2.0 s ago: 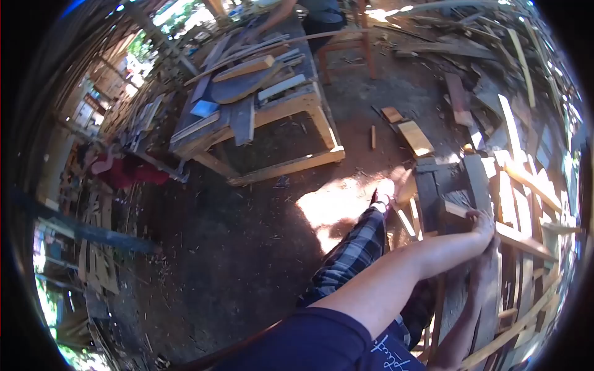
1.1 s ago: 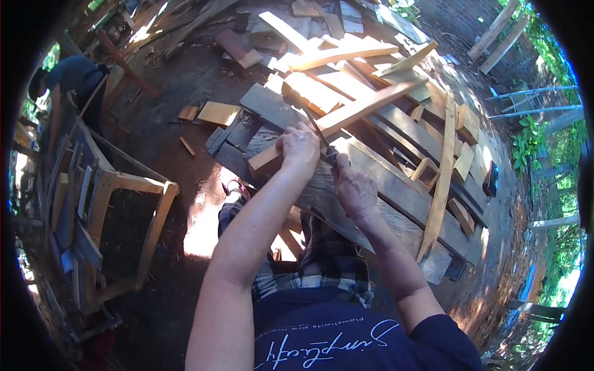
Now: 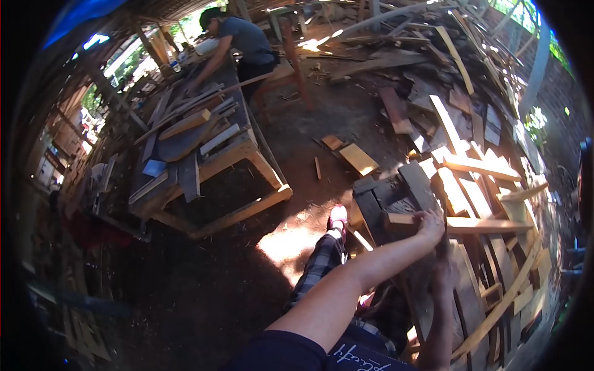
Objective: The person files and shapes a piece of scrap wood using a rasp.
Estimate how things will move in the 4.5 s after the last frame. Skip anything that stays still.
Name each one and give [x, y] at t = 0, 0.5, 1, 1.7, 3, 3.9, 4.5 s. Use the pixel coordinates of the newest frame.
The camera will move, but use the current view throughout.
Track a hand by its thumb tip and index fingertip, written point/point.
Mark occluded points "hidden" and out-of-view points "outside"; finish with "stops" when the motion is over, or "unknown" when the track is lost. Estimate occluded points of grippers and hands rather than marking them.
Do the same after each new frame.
long thin rasp with black handle: [445, 237] [445, 240] [444, 215] [444, 223] [445, 221] [446, 230] [446, 232]
right hand: [440, 250]/[446, 244] [440, 263]/[447, 257] [441, 248]/[447, 244] [439, 251]/[445, 249] [439, 247]/[446, 243] [440, 255]/[446, 253] [443, 263]/[448, 262]

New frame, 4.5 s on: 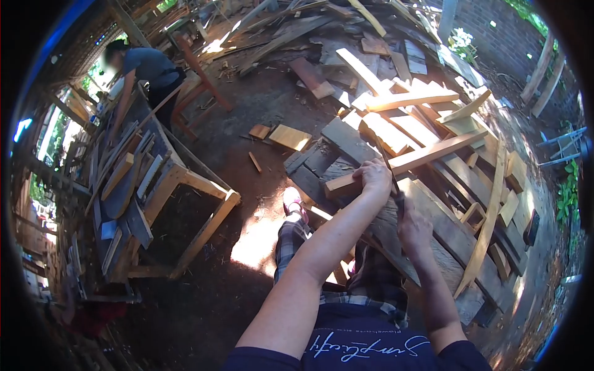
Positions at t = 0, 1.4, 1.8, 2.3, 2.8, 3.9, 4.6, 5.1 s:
long thin rasp with black handle: [392, 176] [388, 162] [389, 164] [387, 161] [389, 162] [392, 172] [395, 170] [397, 177]
right hand: [402, 208]/[407, 205] [398, 194]/[402, 190] [397, 192]/[398, 185] [394, 200]/[401, 195] [401, 196]/[405, 192] [410, 212]/[410, 207] [405, 202]/[405, 195] [406, 213]/[408, 208]

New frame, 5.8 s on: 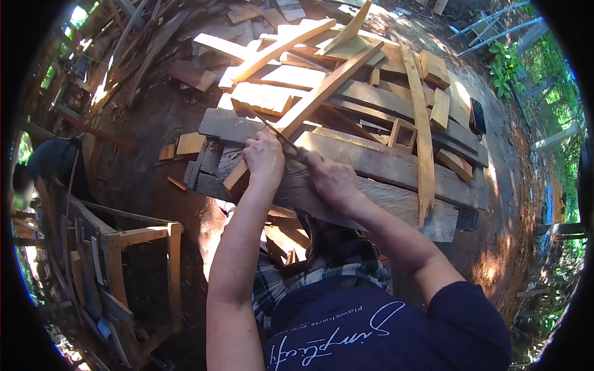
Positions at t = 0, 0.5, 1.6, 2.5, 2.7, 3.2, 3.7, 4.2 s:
long thin rasp with black handle: [279, 135] [285, 141] [277, 134] [286, 143] [265, 123] [267, 124] [284, 141] [283, 140]
right hand: [315, 166]/[312, 157] [316, 171]/[317, 166] [312, 166]/[307, 157] [313, 170]/[315, 163] [296, 151]/[295, 143] [300, 154]/[298, 147] [314, 173]/[317, 164] [315, 172]/[314, 166]

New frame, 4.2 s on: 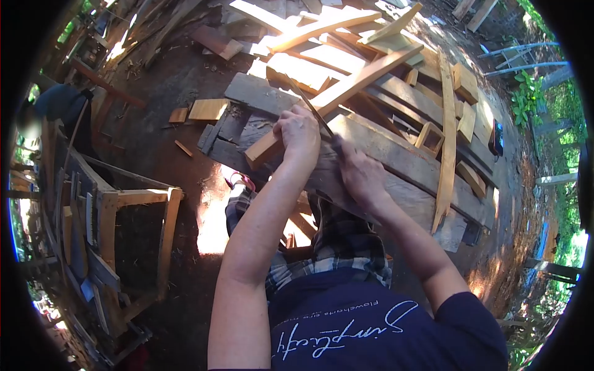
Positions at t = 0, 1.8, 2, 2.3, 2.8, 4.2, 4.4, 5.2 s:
long thin rasp with black handle: [318, 118] hidden hidden hidden [373, 134] hidden hidden [313, 134]

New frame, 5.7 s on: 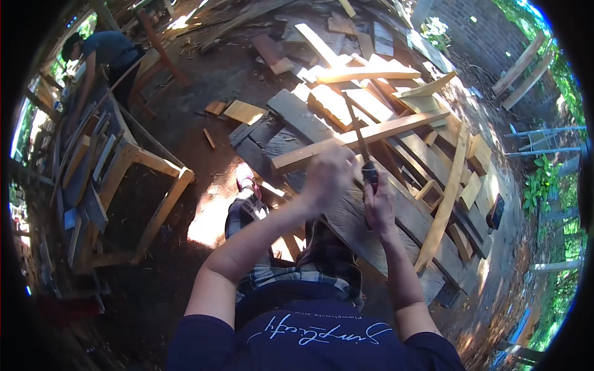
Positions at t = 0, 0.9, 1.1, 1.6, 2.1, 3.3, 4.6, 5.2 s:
long thin rasp with black handle: [360, 142] [340, 144] [339, 141] [343, 146] [341, 147] [335, 129] [364, 146] [365, 144]
left hand: [358, 166]/[351, 161] [329, 152]/[319, 132] [316, 154]/[306, 133] [313, 153]/[310, 136] [313, 156]/[310, 136] [312, 155]/[309, 136] [314, 155]/[314, 140] [336, 157]/[332, 146]
right hand: [366, 181]/[371, 176] [349, 183]/[356, 175] [349, 180]/[356, 174] [352, 178]/[356, 170] [351, 183]/[358, 177] [349, 160]/[349, 153] [365, 189]/[372, 188] [366, 191]/[373, 188]

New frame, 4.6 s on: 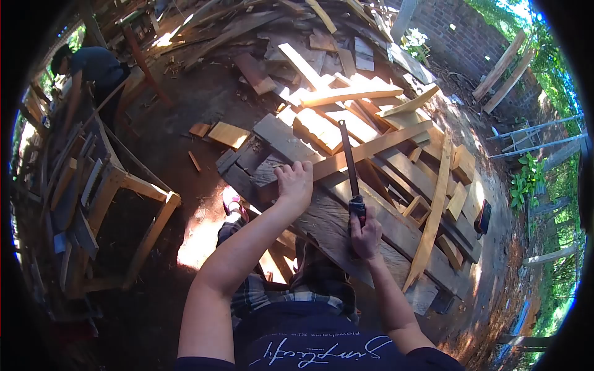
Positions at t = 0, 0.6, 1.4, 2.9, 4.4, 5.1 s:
long thin rasp with black handle: [351, 170] [352, 168] [351, 170] [354, 172] [364, 170] [341, 169]
left hand: [302, 181]/[301, 166] [324, 182]/[320, 171] [329, 180]/[326, 168] [330, 180]/[325, 171] [327, 179]/[323, 170] [317, 179]/[314, 177]

